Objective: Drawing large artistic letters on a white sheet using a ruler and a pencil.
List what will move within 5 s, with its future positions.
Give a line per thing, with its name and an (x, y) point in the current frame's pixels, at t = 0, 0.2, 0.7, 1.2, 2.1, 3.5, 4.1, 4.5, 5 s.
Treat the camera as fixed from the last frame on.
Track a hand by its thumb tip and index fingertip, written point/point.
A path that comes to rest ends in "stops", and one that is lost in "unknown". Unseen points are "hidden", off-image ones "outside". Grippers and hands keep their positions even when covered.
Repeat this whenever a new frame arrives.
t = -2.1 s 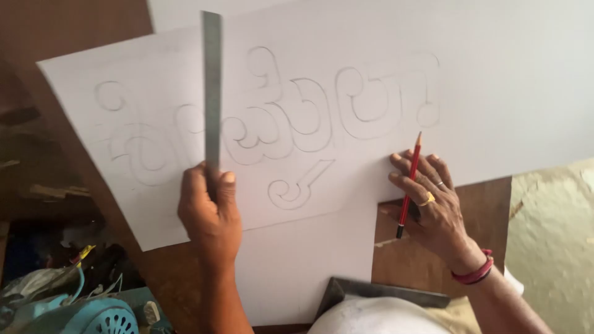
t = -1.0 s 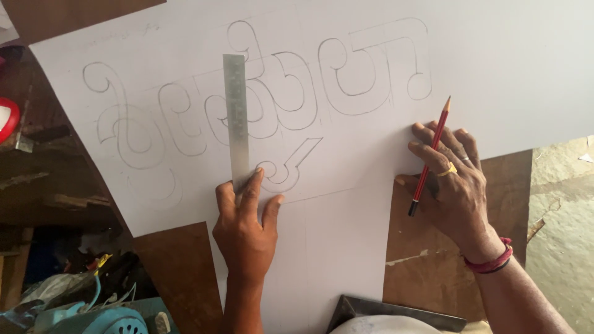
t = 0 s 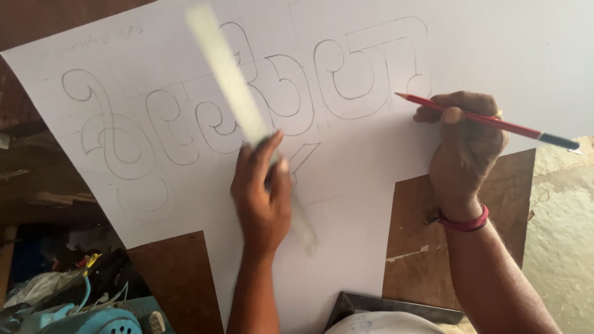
steel ruler: (257, 135) (280, 107) (280, 107) (283, 112) (283, 113) (281, 113) stops
red pencil: (487, 121) (479, 125) (480, 81) (472, 84) (474, 86) (475, 106) (478, 118) (478, 125) (474, 136)
left hand: (281, 162)/(278, 132) (295, 127)/(299, 96) (294, 133)/(299, 105) (296, 135)/(302, 109) (296, 136)/(304, 110) (293, 135)/(299, 110) (294, 134)/(299, 108) stops
right hand: (448, 109)/(442, 108) (450, 105)/(448, 105) (435, 67)/(447, 63) (426, 72)/(437, 69) (432, 73)/(441, 71) (434, 89)/(442, 85) (439, 101)/(445, 101) (440, 109)/(445, 103) (436, 120)/(439, 117)

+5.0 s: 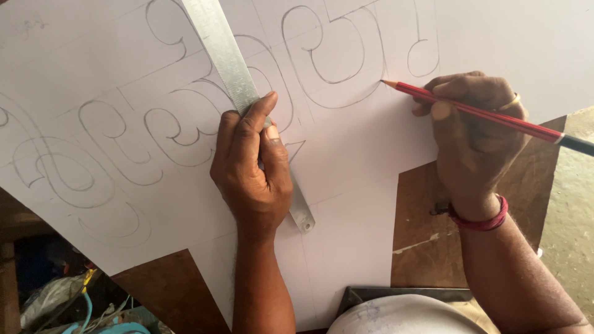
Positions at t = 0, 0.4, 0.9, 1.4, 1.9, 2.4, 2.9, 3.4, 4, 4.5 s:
steel ruler: (247, 103) (247, 104) (250, 101) (261, 106) (231, 200) (192, 139) (164, 126) (162, 135) stops
red pencil: (490, 115) (486, 127) (461, 140) (444, 153) (413, 157) (437, 174) (416, 29) (414, 41) (410, 43) (405, 55)
large white sheet with drawn letters: (376, 51) (376, 51) (376, 51) (376, 51) (371, 57) (371, 56) (358, 69) stops
left hand: (267, 126)/(270, 95) (266, 127)/(269, 96) (269, 126)/(272, 94) (274, 132)/(282, 102) (263, 218)/(249, 193) (231, 182)/(205, 147) (207, 163)/(188, 127) (208, 168)/(186, 131) (210, 168)/(185, 130) (210, 164)/(185, 127)
right hand: (442, 98)/(446, 94) (435, 108)/(439, 99) (414, 119)/(414, 119) (411, 139)/(423, 120) (381, 157)/(392, 133) (396, 171)/(395, 145) (371, 17)/(377, 8) (366, 36)/(374, 26) (369, 34)/(379, 25) (362, 53)/(368, 50)

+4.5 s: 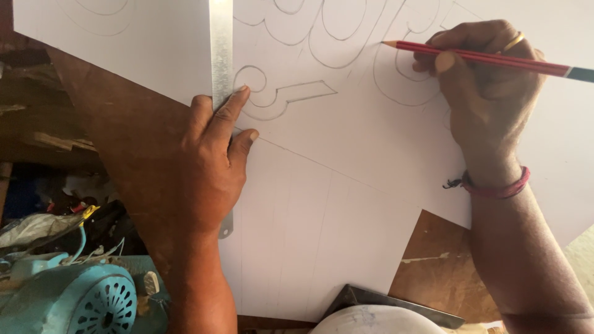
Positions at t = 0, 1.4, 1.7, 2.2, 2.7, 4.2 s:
steel ruler: (223, 95) (217, 90) (215, 90) (215, 93) (224, 102) (257, 174)
red pencil: (492, 59) (490, 96) (489, 100) (517, 116) (501, 216) (555, 208)
large white sheet with drawn letters: (436, 70) (436, 70) (436, 70) (436, 70) (451, 47) (447, 70)
left hand: (259, 135)/(246, 92) (253, 130)/(241, 89) (253, 131)/(238, 89) (251, 134)/(239, 91) (258, 139)/(245, 97) (294, 198)/(273, 167)
right hand: (445, 50)/(451, 49) (437, 84)/(437, 84) (440, 91)/(442, 91) (466, 112)/(467, 109) (461, 215)/(487, 188) (495, 208)/(533, 178)

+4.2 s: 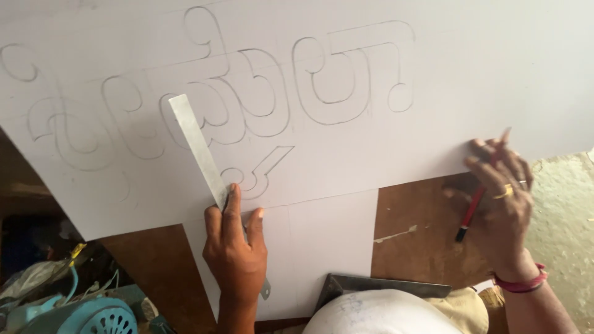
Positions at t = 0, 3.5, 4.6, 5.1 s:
steel ruler: (220, 195) (242, 202) (360, 271) (322, 257)
large white sheet with drawn letters: (362, 83) (328, 58) (328, 58) (320, 106)
left hand: (260, 210)/(234, 186) (265, 215)/(248, 190) (357, 265)/(365, 256) (325, 256)/(325, 249)

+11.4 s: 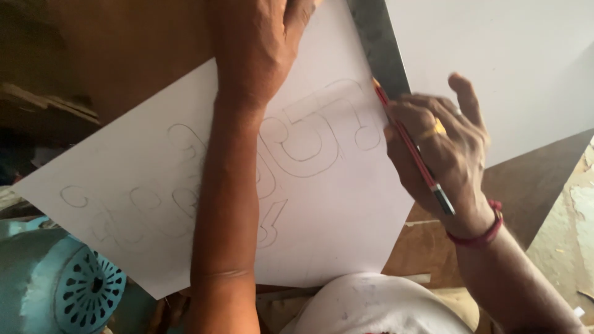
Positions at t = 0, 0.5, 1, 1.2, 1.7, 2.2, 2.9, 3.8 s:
steel ruler: (376, 278) (376, 278) (376, 278) (376, 278) (376, 278) (332, 287) (281, 301) (351, 171)
red pencil: (413, 147) (420, 156) (483, 150) (490, 153) (420, 193) (430, 187) (422, 190) (584, 102)
large white sheet with drawn letters: (353, 125) (353, 125) (353, 125) (339, 146) (337, 123) (290, 154) (290, 154) (337, 126)
black L-shaped try square: (371, 28) (378, 35) (386, 43) (414, 135) (426, 222) (415, 227) stops
right hand: (390, 123)/(395, 109) (396, 128)/(395, 113) (450, 144)/(468, 131) (440, 160)/(473, 128) (384, 220)/(401, 181) (404, 212)/(417, 181) (385, 209)/(402, 169) (538, 89)/outside

